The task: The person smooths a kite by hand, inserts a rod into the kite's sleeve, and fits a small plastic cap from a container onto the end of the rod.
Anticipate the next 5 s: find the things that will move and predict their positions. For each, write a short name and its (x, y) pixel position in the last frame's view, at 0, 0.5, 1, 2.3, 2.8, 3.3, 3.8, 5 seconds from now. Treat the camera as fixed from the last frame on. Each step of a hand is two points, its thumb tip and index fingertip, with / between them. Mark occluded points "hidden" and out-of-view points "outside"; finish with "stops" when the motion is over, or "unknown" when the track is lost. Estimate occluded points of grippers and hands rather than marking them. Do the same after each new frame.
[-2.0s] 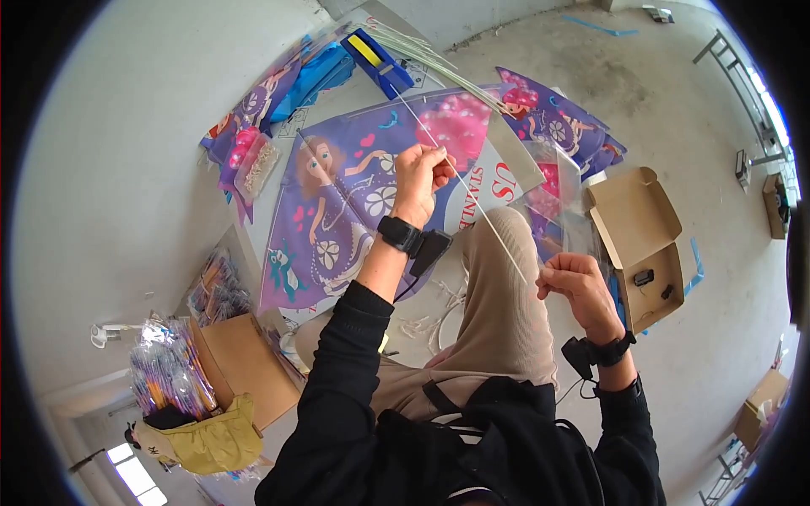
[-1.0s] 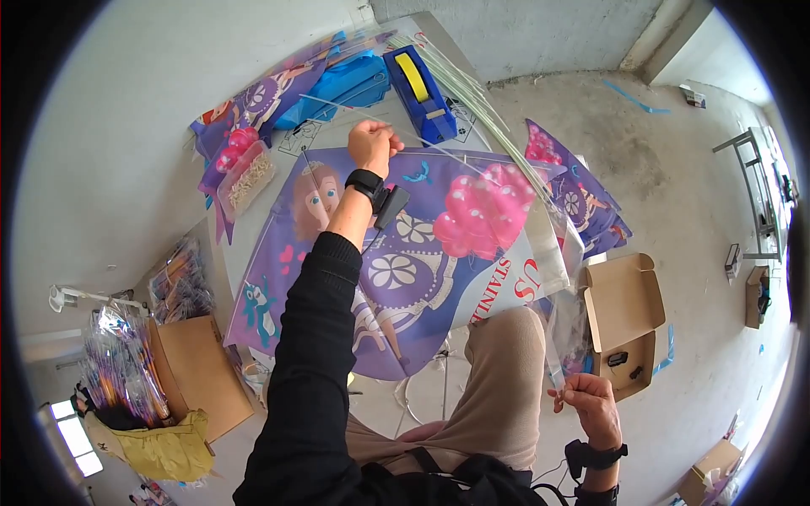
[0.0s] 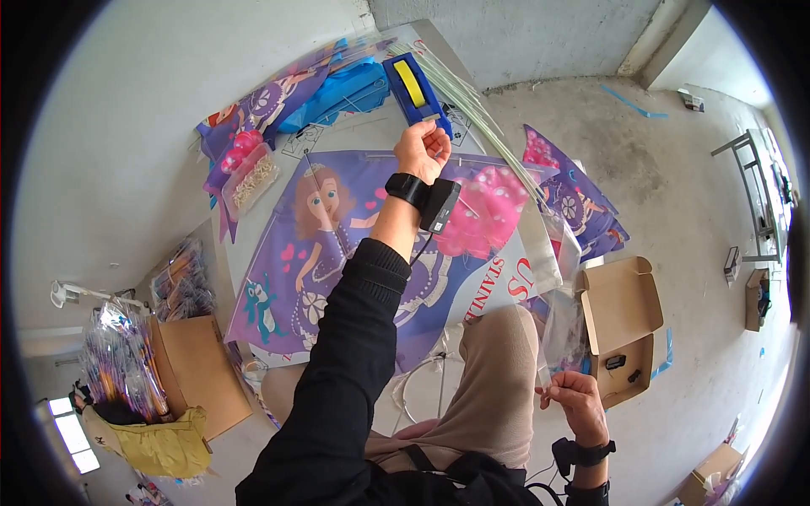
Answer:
long clear tape strip: (545, 339) (547, 346) hidden (192, 398) (285, 267) (326, 244) (329, 239) (331, 237)
left hand: (430, 122)/(429, 126) (426, 133)/(423, 136) (132, 254)/(130, 247) (77, 335)/(76, 327) (226, 155)/(226, 150) (291, 151)/(288, 149) (298, 147)/(296, 149) (299, 148)/(297, 149)
right hand: (553, 389)/(546, 393) (549, 399)/(545, 403) (457, 454)/(456, 454) (369, 440)/(369, 437) (383, 396)/(385, 399) (386, 362)/(387, 365) (380, 354)/(383, 355) (379, 349)/(383, 350)

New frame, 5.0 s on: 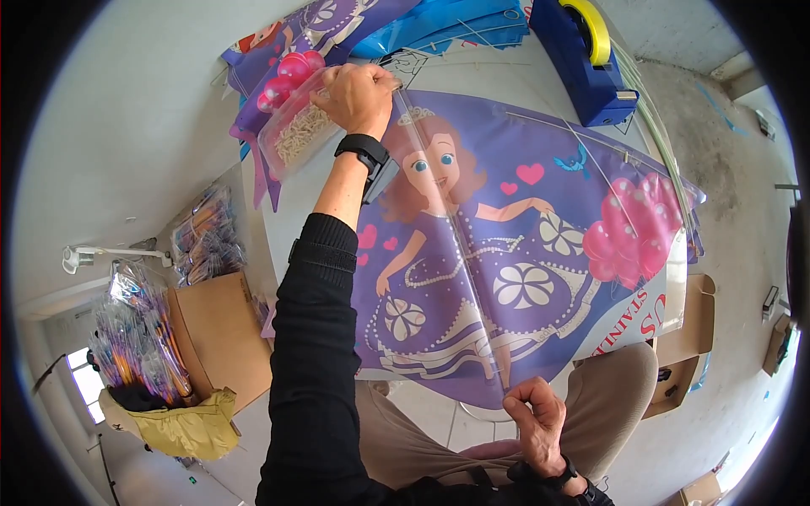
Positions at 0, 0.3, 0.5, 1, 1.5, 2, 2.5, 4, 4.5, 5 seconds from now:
long clear tape strip: (457, 237) (458, 236) (458, 236) (457, 237) (459, 237) (457, 238) (456, 240) (465, 284) (462, 284) (464, 274)
left hand: (390, 80)/(387, 81) (390, 81)/(386, 82) (390, 80)/(386, 82) (391, 82)/(388, 84) (392, 84)/(388, 86) (392, 82)/(384, 84) (383, 76)/(383, 78) (504, 363)/(505, 325) (448, 340)/(445, 323) (394, 240)/(392, 221)

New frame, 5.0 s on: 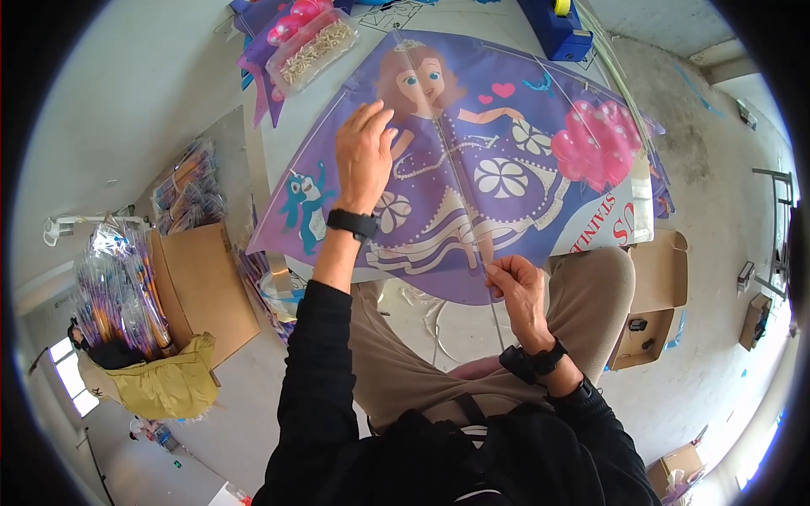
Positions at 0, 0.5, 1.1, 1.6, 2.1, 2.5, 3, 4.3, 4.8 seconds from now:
left hand: (390, 129)/(389, 112) (395, 70)/(399, 54) (408, 55)/(409, 42) (415, 64)/(408, 47) (425, 83)/(408, 46) (430, 96)/(407, 46) (432, 109)/(409, 45) (434, 111)/(430, 100) (437, 114)/(433, 104)

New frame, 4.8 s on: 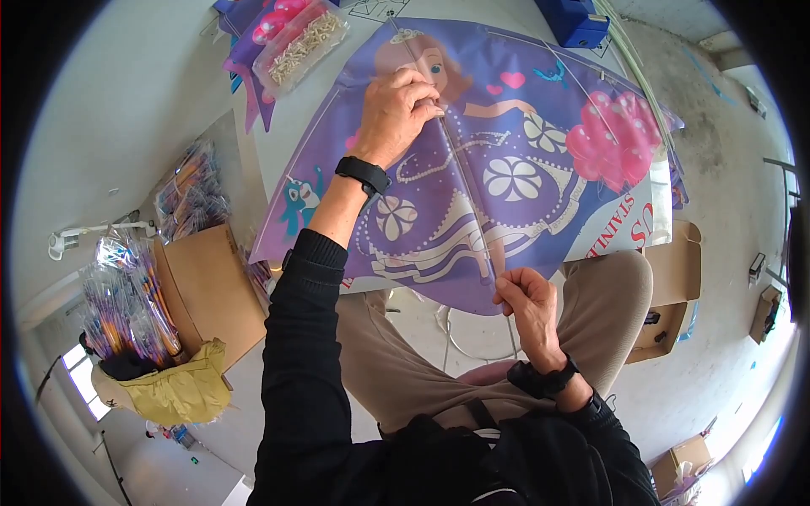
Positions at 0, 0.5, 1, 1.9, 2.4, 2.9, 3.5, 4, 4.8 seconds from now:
long clear tape strip: (454, 161) (456, 162) (456, 161) (459, 173) stops
left hand: (440, 110)/(435, 99) (445, 117)/(435, 104) (441, 117)/(433, 101) (484, 288)/(492, 289) (487, 284)/(491, 289) (488, 281)/(493, 284) (490, 282)/(495, 283) (490, 285)/(494, 285) (487, 288)/(492, 288)
right hand: (502, 281)/(498, 286) (500, 281)/(496, 285) (501, 281)/(496, 286) (499, 281)/(493, 284) (502, 283)/(495, 280) (503, 284)/(498, 275) (516, 276)/(517, 266) (518, 160)/(523, 121) (507, 276)/(513, 274)

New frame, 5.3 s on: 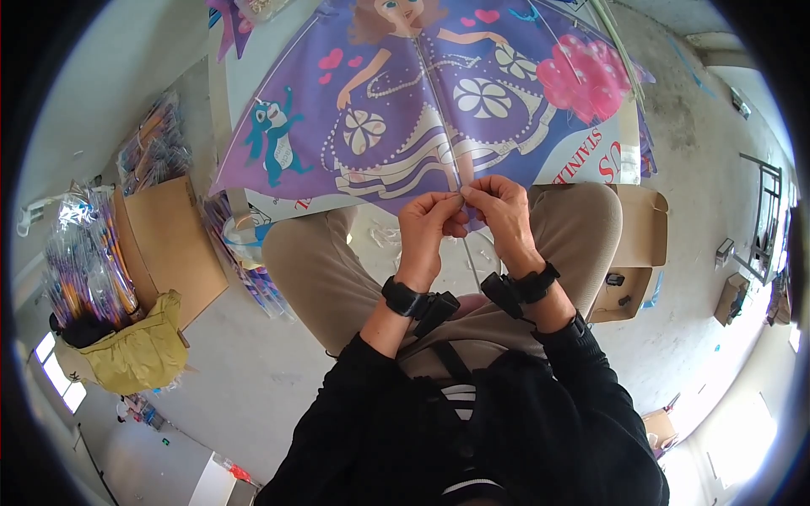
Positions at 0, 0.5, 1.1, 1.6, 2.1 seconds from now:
left hand: (455, 197)/(461, 201) (449, 202)/(457, 202) (429, 195)/(418, 181) (400, 169)/(373, 113) (407, 110)/(402, 58)

